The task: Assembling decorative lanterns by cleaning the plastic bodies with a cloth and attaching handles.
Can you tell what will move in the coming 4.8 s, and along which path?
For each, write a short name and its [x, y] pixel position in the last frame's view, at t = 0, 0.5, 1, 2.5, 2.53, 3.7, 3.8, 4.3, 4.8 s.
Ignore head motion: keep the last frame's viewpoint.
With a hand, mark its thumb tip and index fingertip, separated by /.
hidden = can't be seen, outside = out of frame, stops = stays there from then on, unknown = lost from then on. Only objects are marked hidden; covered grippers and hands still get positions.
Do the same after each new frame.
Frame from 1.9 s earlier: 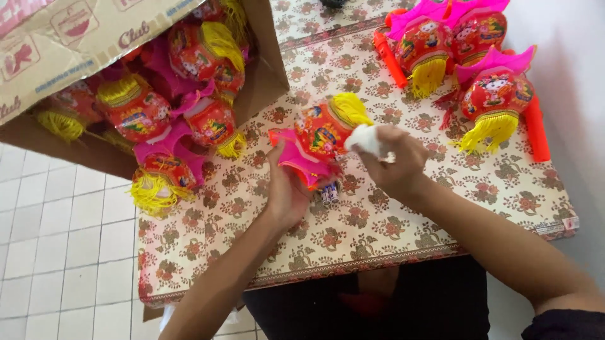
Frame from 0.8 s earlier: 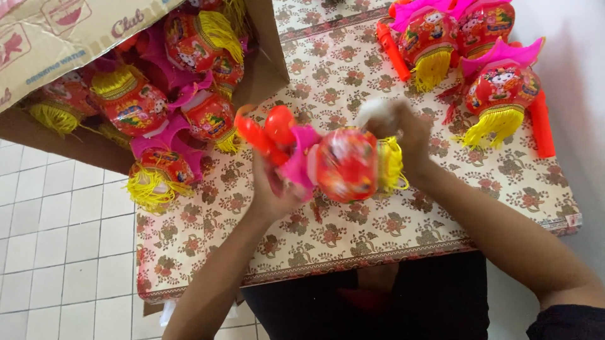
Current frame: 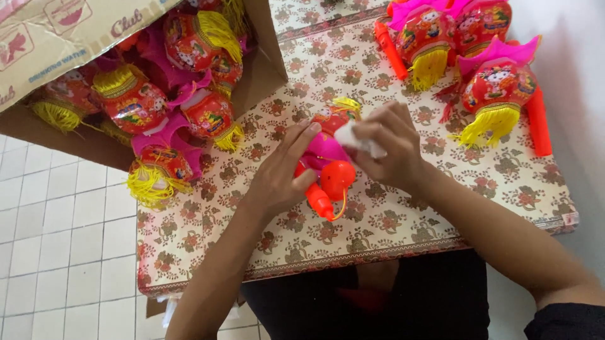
red lantern with pink roof and yellow tassel: [329, 137] [332, 129] [342, 135] [327, 139] [320, 135] [318, 143] [316, 141] [320, 140] [306, 137]
white cloth: [357, 138] [347, 107] [354, 109] [355, 128] [354, 125] [355, 137] [352, 133] [359, 135] [371, 108]
left hand: [325, 165]/[313, 169] [328, 158]/[322, 161] [338, 160]/[332, 162] [339, 169]/[324, 164] [339, 166]/[318, 156] [328, 155]/[302, 141] [329, 153]/[302, 135] [324, 158]/[299, 128] [313, 147]/[281, 125]
right hand: [345, 144]/[352, 134] [352, 115]/[359, 110] [360, 123]/[356, 106] [355, 139]/[354, 129] [353, 138]/[353, 127] [336, 143]/[353, 119] [337, 140]/[349, 124] [344, 144]/[344, 128] [371, 99]/[371, 94]

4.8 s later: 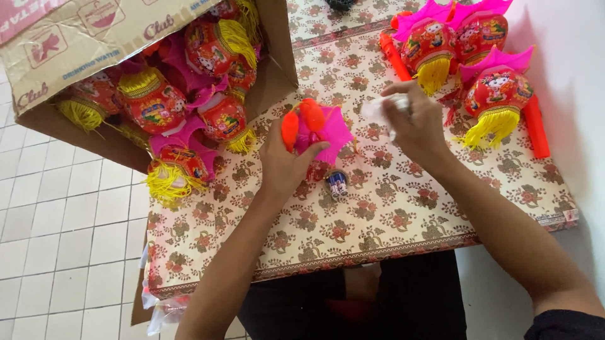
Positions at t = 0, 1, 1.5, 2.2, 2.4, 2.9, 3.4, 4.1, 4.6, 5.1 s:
red lantern with pink roof and yellow tassel: [321, 137] [338, 144] [329, 131] [332, 136] [321, 120] [333, 128] [332, 125] [330, 122] [323, 118] [329, 127]
white cloth: [384, 110] [362, 135] [392, 109] [369, 127] [387, 116] [361, 135] [364, 141] [373, 127] [358, 129] [344, 150]
left hand: [329, 146]/[297, 125] [337, 149]/[322, 131] [317, 137]/[300, 136] [317, 140]/[306, 136] [305, 137]/[294, 140] [319, 146]/[306, 147] [316, 141]/[305, 143] [312, 135]/[298, 141] [311, 138]/[293, 146] [318, 146]/[301, 157]
right hand: [385, 100]/[383, 96] [352, 141]/[360, 113] [390, 100]/[389, 93] [364, 133]/[366, 132] [373, 119]/[374, 105] [349, 140]/[362, 137] [358, 139]/[363, 146] [356, 136]/[362, 115] [362, 141]/[352, 135] [343, 155]/[341, 156]

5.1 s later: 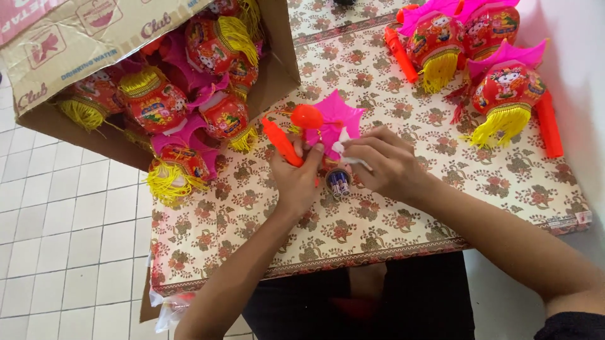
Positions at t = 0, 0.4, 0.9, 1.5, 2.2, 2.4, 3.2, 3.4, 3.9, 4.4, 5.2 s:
red lantern with pink roof and yellow tassel: [331, 126] [335, 123] [334, 121] [357, 143] [341, 134] [340, 135] [338, 132] [340, 132] [345, 130] [344, 150] [307, 128]
white cloth: [346, 149] [355, 137] [380, 135] [389, 141] [364, 138] [355, 147] [350, 160] [361, 149] [342, 166] [367, 120] [355, 138]
left hand: [320, 145]/[302, 156] [321, 143]/[305, 158] [319, 143]/[307, 164] [326, 157]/[318, 150] [325, 149]/[314, 154] [326, 151]/[316, 159] [321, 148]/[310, 161] [325, 151]/[312, 161] [334, 156]/[321, 168] [319, 150]/[310, 160] [274, 127]/[260, 131]
right hand: [345, 155]/[342, 156] [356, 145]/[353, 146] [367, 122]/[370, 120] [373, 125]/[385, 149] [377, 129]/[375, 129] [351, 147]/[354, 138] [347, 155]/[348, 152] [368, 142]/[365, 144] [346, 156]/[346, 155] [382, 113]/[384, 108] [365, 127]/[356, 117]

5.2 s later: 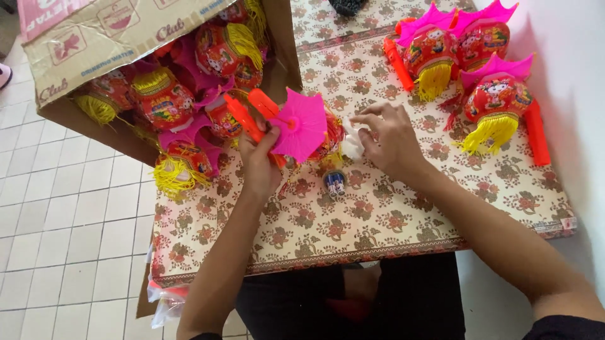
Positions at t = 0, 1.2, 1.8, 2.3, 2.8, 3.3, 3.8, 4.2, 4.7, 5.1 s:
red lantern with pink roof and yellow tassel: [307, 129] [365, 122] [365, 123] [359, 114] [339, 115] [340, 121] [404, 79] outside [573, 18] [541, 25]
white cloth: [353, 141] [359, 163] stops
left hand: [275, 127]/[263, 131] [269, 121]/[293, 118] [275, 130]/[291, 112] [323, 146]/[311, 123] [319, 141]/[307, 120] [312, 136]/[296, 117] [339, 113]/[318, 92] [497, 54]/[480, 46] [472, 64]/[467, 56] [288, 101]/[281, 100]
right hand: [362, 131]/[354, 121] [414, 108]/[384, 93] [412, 110]/[387, 87] [390, 112]/[395, 106] [350, 139]/[361, 102] [337, 157]/[370, 112] [387, 107]/[423, 61] [563, 28]/outside [524, 43]/outside [409, 80]/[414, 61]

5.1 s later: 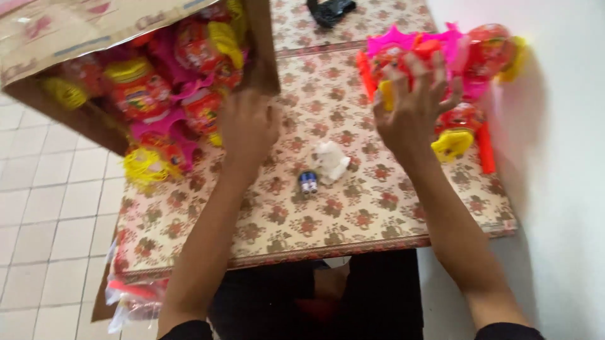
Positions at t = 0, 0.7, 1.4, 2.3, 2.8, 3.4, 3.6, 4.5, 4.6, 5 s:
red lantern with pink roof and yellow tassel: [205, 111] [248, 108] [340, 124] [365, 105] [377, 100] [382, 101] stops
orange plastic handle tube: hidden hidden [236, 138] [277, 121] [301, 135] [311, 147] [319, 146] [318, 148] [318, 146] [313, 150]
left hand: [271, 103]/[264, 102] [269, 128]/[242, 87] [306, 142]/[301, 112] [294, 122]/[286, 115] [308, 138]/[307, 129] [317, 157]/[316, 142] [321, 154]/[323, 140] [318, 157]/[319, 142] [319, 155]/[317, 140] [323, 164]/[320, 142]
right hand: [384, 88]/[388, 71] [325, 146]/[325, 132] [325, 170]/[342, 104] [388, 80]/[391, 89] [379, 100]/[398, 66] [326, 159]/[322, 131] [329, 151]/[328, 135] [328, 152]/[335, 142] [328, 152]/[334, 139] [328, 156]/[324, 138]

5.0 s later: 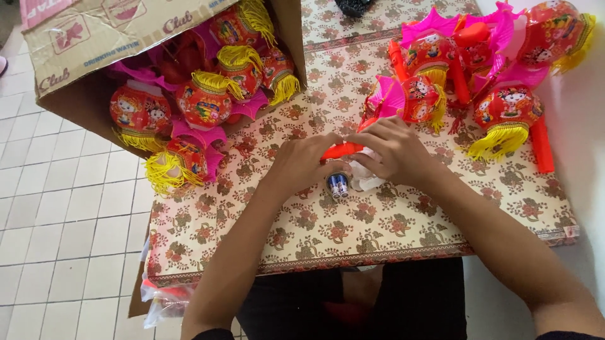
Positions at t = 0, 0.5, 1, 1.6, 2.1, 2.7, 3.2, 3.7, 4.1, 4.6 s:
orange plastic handle tube: [336, 151] [339, 151] [336, 153] [336, 155] [320, 133] [300, 125] [325, 134] [334, 144] [337, 149] [339, 150]
pair of blue and white batteries: [338, 185] [338, 185] [338, 185] [338, 185] [338, 185] [338, 185] [343, 172] [348, 153] [359, 152] [362, 151]
left hand: [346, 166]/[344, 143] [342, 153]/[338, 147] [348, 167]/[346, 145] [345, 164]/[343, 149] [324, 134]/[329, 132] [289, 119]/[313, 120] [340, 138]/[344, 124] [341, 152]/[346, 135] [342, 155]/[352, 141] [344, 156]/[355, 142]
right hand: [351, 157]/[347, 138] [353, 156]/[353, 146] [352, 156]/[353, 145] [350, 160]/[354, 148] [358, 143]/[358, 130] [347, 186]/[343, 165] [344, 177]/[342, 168] [356, 154]/[353, 145] [358, 161]/[362, 150] [363, 154]/[372, 155]

